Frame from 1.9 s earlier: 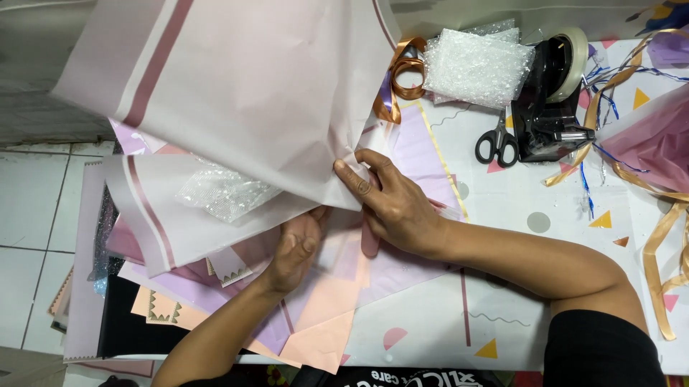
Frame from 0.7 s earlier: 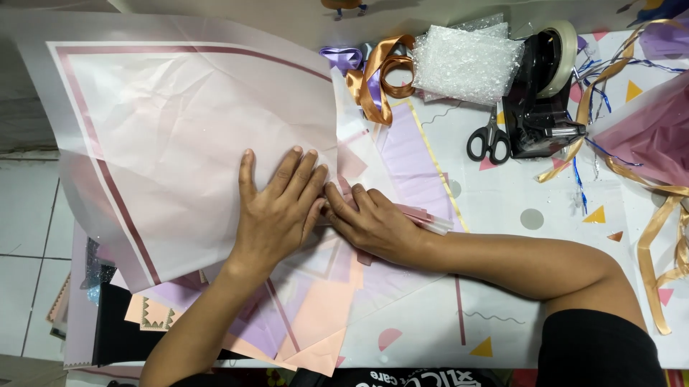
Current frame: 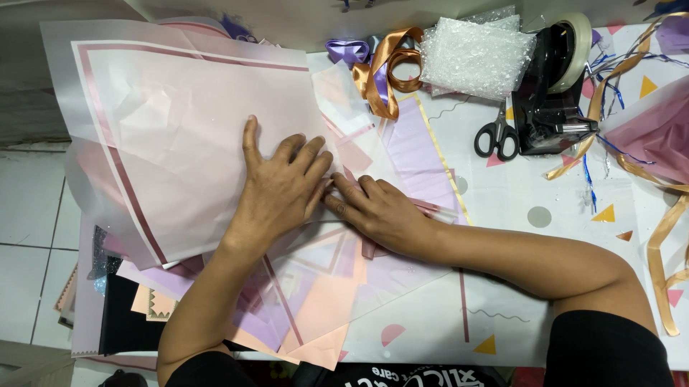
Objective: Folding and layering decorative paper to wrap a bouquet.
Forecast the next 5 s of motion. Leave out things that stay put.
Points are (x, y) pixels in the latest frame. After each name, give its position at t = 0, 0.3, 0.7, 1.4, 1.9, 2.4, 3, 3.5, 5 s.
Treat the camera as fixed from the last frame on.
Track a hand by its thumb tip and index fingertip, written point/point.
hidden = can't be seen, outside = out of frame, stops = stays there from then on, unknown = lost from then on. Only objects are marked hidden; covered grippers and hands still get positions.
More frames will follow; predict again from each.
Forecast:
piece of clear tape: hidden hidden hidden (576, 107) (571, 142) (417, 180) (341, 171) (340, 172) hidden
left hand: (329, 177)/(327, 157) (334, 193)/(329, 167) (334, 202)/(329, 172) (330, 204)/(327, 168) (329, 205)/(328, 168) (328, 205)/(325, 169) (327, 205)/(324, 167) (326, 206)/(322, 168) (325, 202)/(304, 159)
right hand: (349, 213)/(323, 194) (367, 211)/(343, 177) (402, 149)/(394, 139) (578, 105)/(584, 125) (574, 139)/(573, 148) (431, 188)/(417, 171) (341, 187)/(349, 164) (338, 189)/(360, 171) (350, 199)/(350, 155)

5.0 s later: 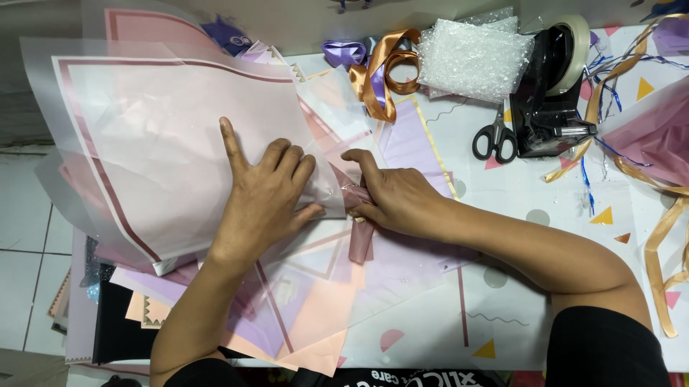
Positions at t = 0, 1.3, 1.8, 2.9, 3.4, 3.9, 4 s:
bouquet wrapped in pink and translucent paper: (221, 163) (296, 115) (291, 106) (225, 170) stops
left hand: (323, 208)/(301, 165) (310, 258)/(307, 211) (343, 190)/(313, 192) (332, 220)/(338, 188) (304, 205)/(294, 178) (307, 194)/(283, 164) (302, 190)/(276, 163)
right hand: (348, 205)/(348, 160) (378, 154)/(358, 140) (390, 172)/(377, 161) (364, 233)/(342, 194) (356, 174)/(352, 166) (344, 232)/(338, 199) (344, 233)/(337, 198)

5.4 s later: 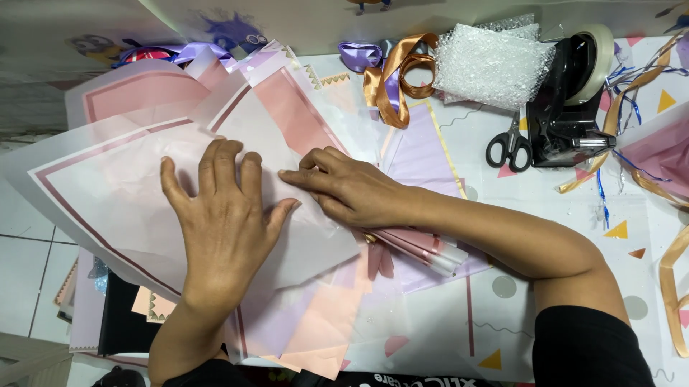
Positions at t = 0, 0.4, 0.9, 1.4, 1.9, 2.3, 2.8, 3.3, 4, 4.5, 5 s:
bouquet wrapped in pink and translucent paper: (237, 172) (237, 177) (242, 142) (292, 132) (299, 130) (297, 132) (296, 130) (295, 132) (300, 126) stops
left hand: (293, 199)/(248, 160) (288, 203)/(259, 167) (300, 194)/(280, 146) (344, 182)/(344, 135) (338, 175)/(342, 136) (343, 178)/(336, 139) (341, 179)/(353, 151) (336, 191)/(335, 160) (359, 197)/(366, 154) (358, 192)/(365, 152) (356, 191)/(363, 151)
right hand: (318, 196)/(281, 175) (338, 259)/(344, 189) (383, 212)/(378, 184) (410, 209)/(422, 162) (415, 215)/(418, 181) (401, 212)/(410, 195) (385, 227)/(383, 175) (384, 230)/(383, 175) (392, 223)/(399, 181) (395, 215)/(409, 196) (399, 212)/(416, 180)

